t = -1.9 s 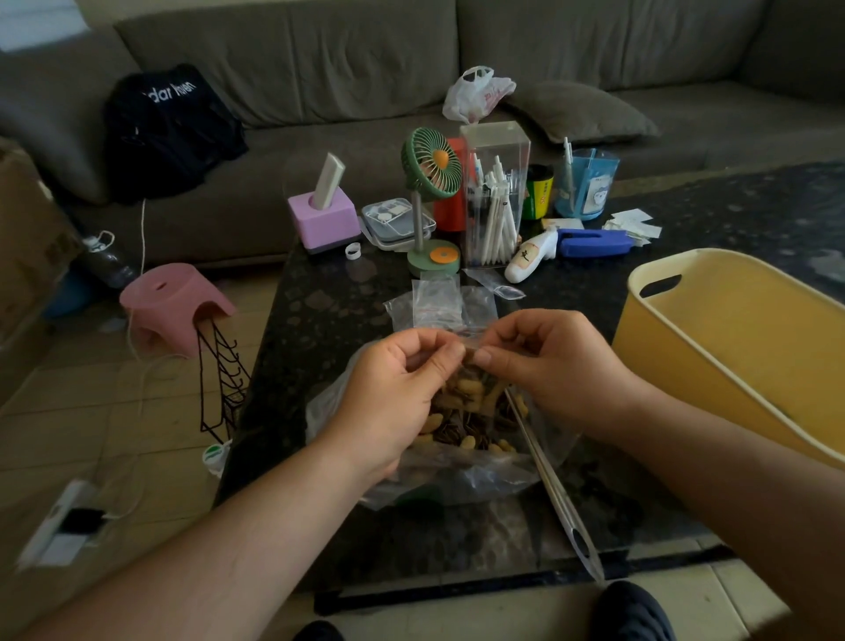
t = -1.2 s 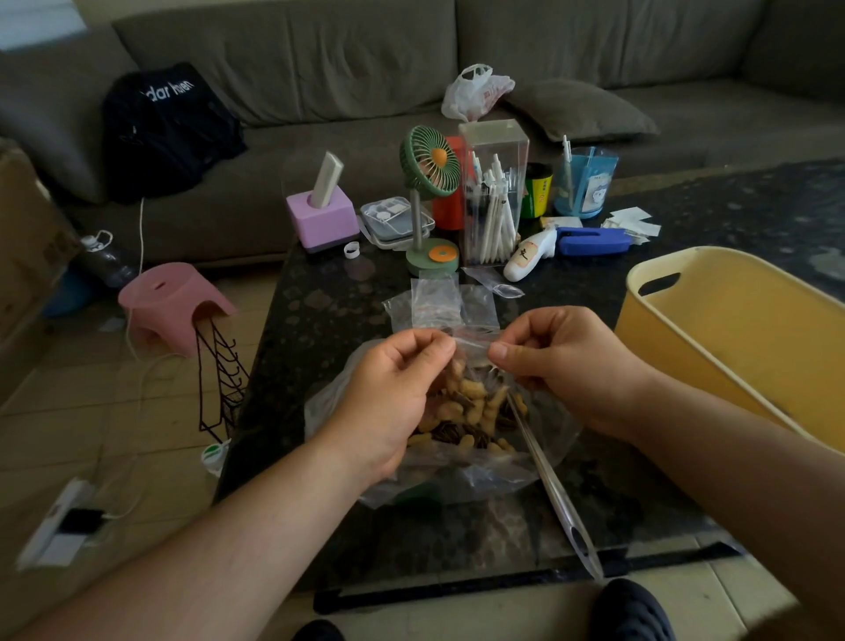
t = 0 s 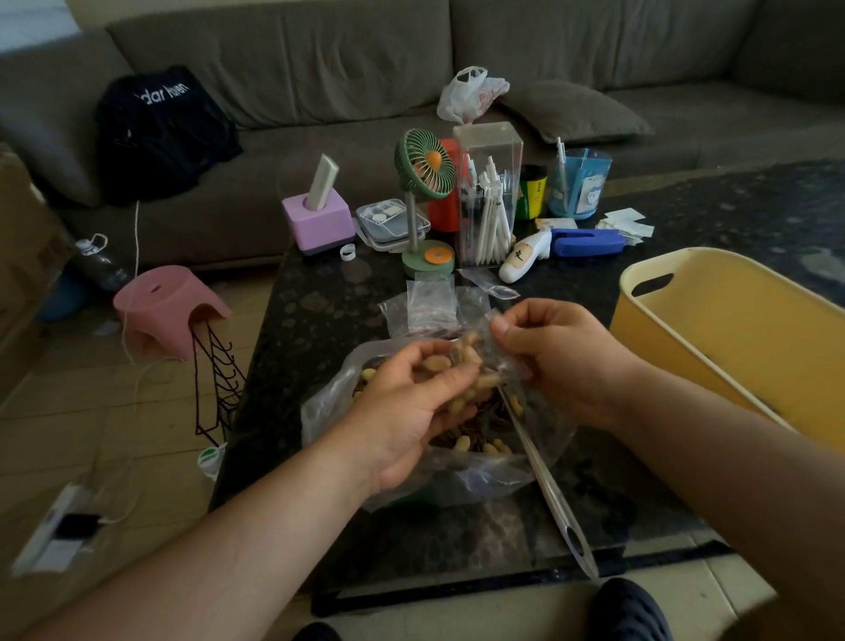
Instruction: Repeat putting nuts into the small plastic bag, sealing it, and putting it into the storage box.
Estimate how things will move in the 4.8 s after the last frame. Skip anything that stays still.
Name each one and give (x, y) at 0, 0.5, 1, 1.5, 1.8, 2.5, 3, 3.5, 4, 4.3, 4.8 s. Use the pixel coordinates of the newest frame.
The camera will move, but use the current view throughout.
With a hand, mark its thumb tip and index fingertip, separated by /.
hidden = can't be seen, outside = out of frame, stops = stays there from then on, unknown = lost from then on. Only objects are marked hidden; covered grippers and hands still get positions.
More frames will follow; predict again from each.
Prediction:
small clear zip bag: (465, 366) (462, 368) (462, 368) (469, 372) (485, 374) (543, 295) (729, 287) (672, 347) (654, 350) (652, 361) hidden
yellow plastic storage box: (739, 354) (739, 354) (739, 354) (739, 354) (739, 354) (739, 354) (765, 390) (791, 392) (838, 397) (831, 392) (771, 396)
left hand: (472, 365)/(465, 348) (464, 351)/(455, 337) (441, 343)/(448, 337) (488, 387)/(467, 325) (480, 367)/(472, 338) (552, 299)/(537, 267) (698, 323)/(642, 318) (692, 360)/(672, 348) (736, 388)/(695, 373) (721, 378)/(688, 368) (655, 329)/(645, 344)
right hand: (489, 332)/(490, 337) (470, 357)/(453, 348) (466, 358)/(467, 357) (472, 353)/(461, 353) (478, 331)/(476, 346) (558, 267)/(534, 268) (719, 274)/(722, 262) (665, 324)/(680, 298) (662, 327)/(652, 298) (658, 368)/(622, 341) (675, 290)/(650, 281)

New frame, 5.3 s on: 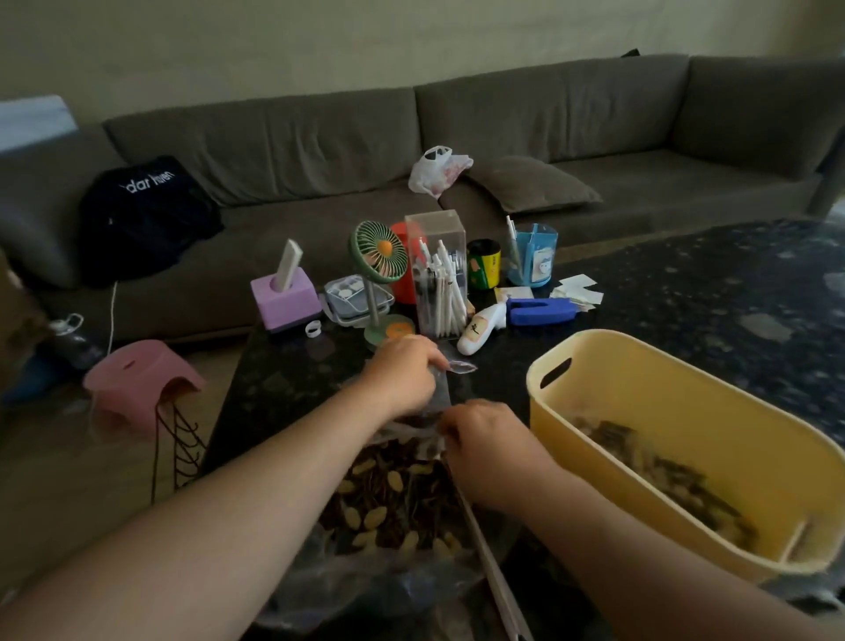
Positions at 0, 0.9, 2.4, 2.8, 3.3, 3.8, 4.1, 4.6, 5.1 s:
small clear zip bag: (425, 394) (389, 415) (390, 473) (390, 478) (403, 485) (399, 495) (401, 503) (386, 495) (381, 511)
left hand: (421, 371)/(452, 365) (391, 441)/(387, 397) (395, 485)/(383, 494) (370, 470)/(378, 473) (432, 546)/(417, 413) (436, 535)/(416, 446) (430, 526)/(423, 460) (432, 525)/(412, 433) (419, 538)/(404, 488)
right hand: (447, 436)/(439, 437) (398, 415)/(410, 418) (388, 468)/(394, 495) (399, 485)/(402, 495) (412, 475)/(401, 471) (431, 476)/(415, 461) (422, 475)/(402, 462) (410, 461)/(400, 456) (475, 510)/(435, 506)

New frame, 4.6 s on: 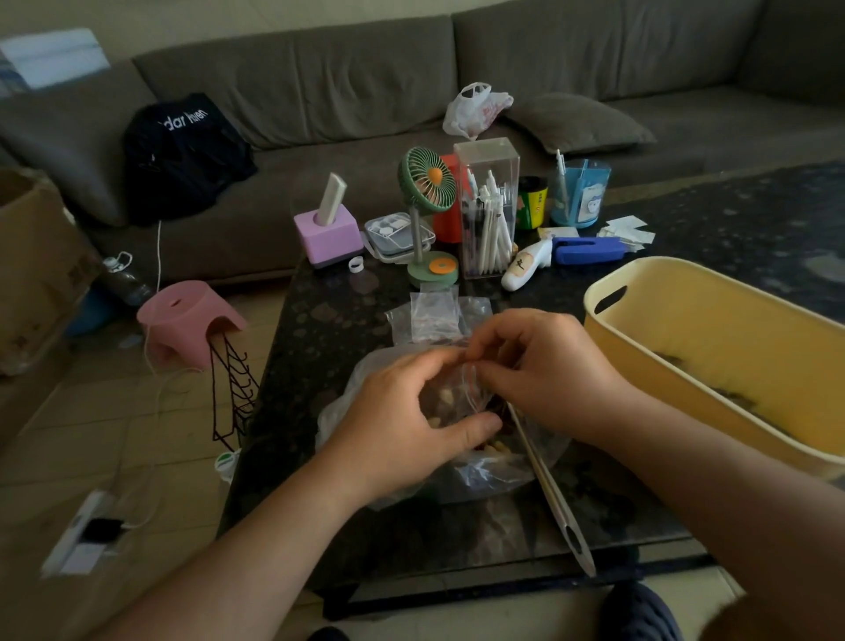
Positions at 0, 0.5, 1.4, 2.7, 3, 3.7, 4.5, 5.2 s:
small clear zip bag: (452, 395) (442, 414) (413, 341) (414, 388) (416, 383) (418, 377) (423, 399) (447, 413)
long metal spoon: (540, 468) (540, 468) (514, 345) (478, 318) (494, 339) (475, 341) (548, 312) (552, 314)
large plastic bag of nuts: (456, 449) (456, 449) (448, 401) (439, 433) stops
left hand: (499, 421)/(475, 343) (481, 436)/(461, 397) (436, 359)/(439, 345) (432, 406)/(420, 366) (435, 405)/(436, 372) (441, 405)/(452, 375) (437, 417)/(429, 366) (472, 437)/(436, 385)
right hand: (473, 368)/(467, 359) (525, 425)/(486, 421) (499, 349)/(484, 350) (482, 339)/(492, 362) (472, 350)/(476, 375) (464, 360)/(472, 383) (514, 328)/(500, 346) (516, 332)/(506, 349)

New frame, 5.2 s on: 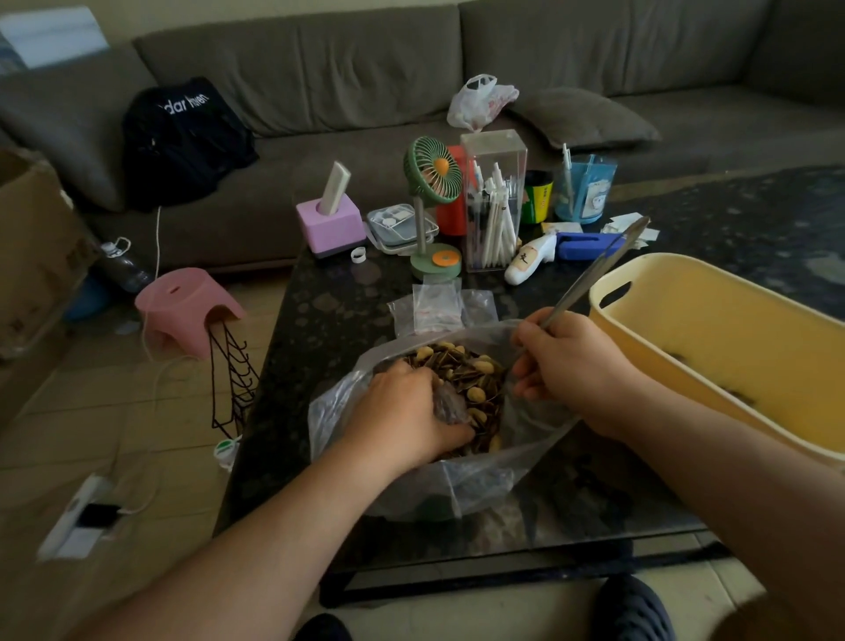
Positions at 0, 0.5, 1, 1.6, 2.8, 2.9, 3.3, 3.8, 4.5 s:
small clear zip bag: (449, 404) (441, 392) (439, 391) (439, 393) (440, 383) (440, 383) (442, 378) (442, 375) (413, 354)
long metal spoon: (561, 307) (571, 299) (578, 295) (587, 285) (539, 331) (535, 336) (520, 346) (522, 358) (516, 341)
left hand: (474, 428)/(439, 376) (474, 411)/(436, 360) (462, 420)/(436, 369) (472, 405)/(448, 356) (481, 393)/(436, 349) (479, 393)/(440, 356) (471, 391)/(448, 372) (467, 389)/(440, 350) (443, 360)/(418, 313)
right hand: (522, 325)/(511, 342) (528, 314)/(516, 337) (529, 313)/(518, 333) (531, 304)/(524, 324) (489, 352)/(487, 351) (488, 355)/(484, 352) (484, 357)/(486, 351) (485, 363)/(475, 345) (496, 341)/(497, 345)

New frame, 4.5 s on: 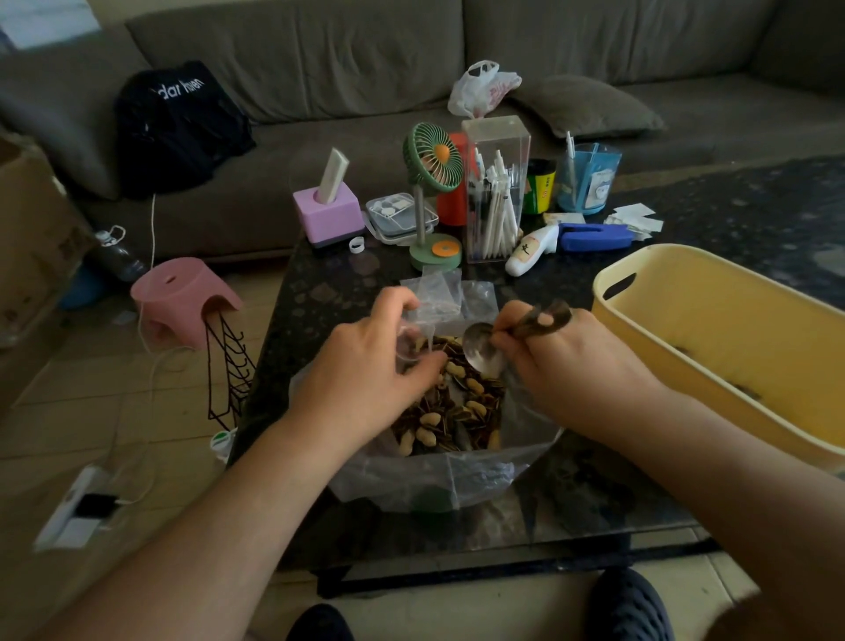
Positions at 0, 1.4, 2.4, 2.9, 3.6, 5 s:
small clear zip bag: (412, 346) (414, 367) (404, 359) (427, 366) (446, 368) (429, 359)
long metal spoon: (518, 333) (490, 331) (548, 301) (572, 277) (525, 284) (525, 318)
left hand: (443, 352)/(417, 303) (432, 385)/(416, 337) (429, 380)/(419, 329) (462, 395)/(437, 334) (472, 382)/(448, 327) (458, 368)/(423, 319)
right hand: (497, 333)/(498, 338) (466, 342)/(469, 351) (511, 310)/(500, 332) (531, 285)/(520, 314) (489, 293)/(489, 308) (493, 309)/(487, 301)

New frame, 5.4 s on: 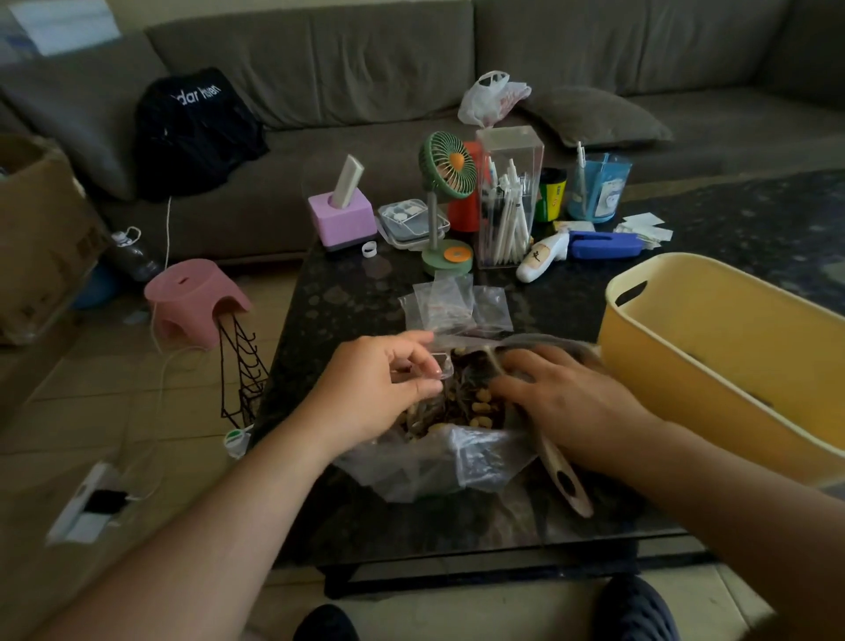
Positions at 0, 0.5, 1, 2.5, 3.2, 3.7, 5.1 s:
small clear zip bag: (430, 374) (449, 370) (456, 344) (456, 345) (455, 346) (461, 344) (462, 356)
long metal spoon: (539, 434) (543, 470) stops
left hand: (442, 384)/(442, 375) (428, 356)/(438, 356) (466, 381)/(460, 349) (462, 353)/(463, 332) (473, 374)/(475, 345) (456, 344)/(452, 322) (433, 332)/(442, 329)
right hand: (513, 408)/(476, 377) (470, 374)/(464, 339) (470, 321)/(460, 327) (467, 316)/(465, 318) (470, 310)/(473, 310) (476, 309)/(474, 315) (491, 322)/(486, 331)

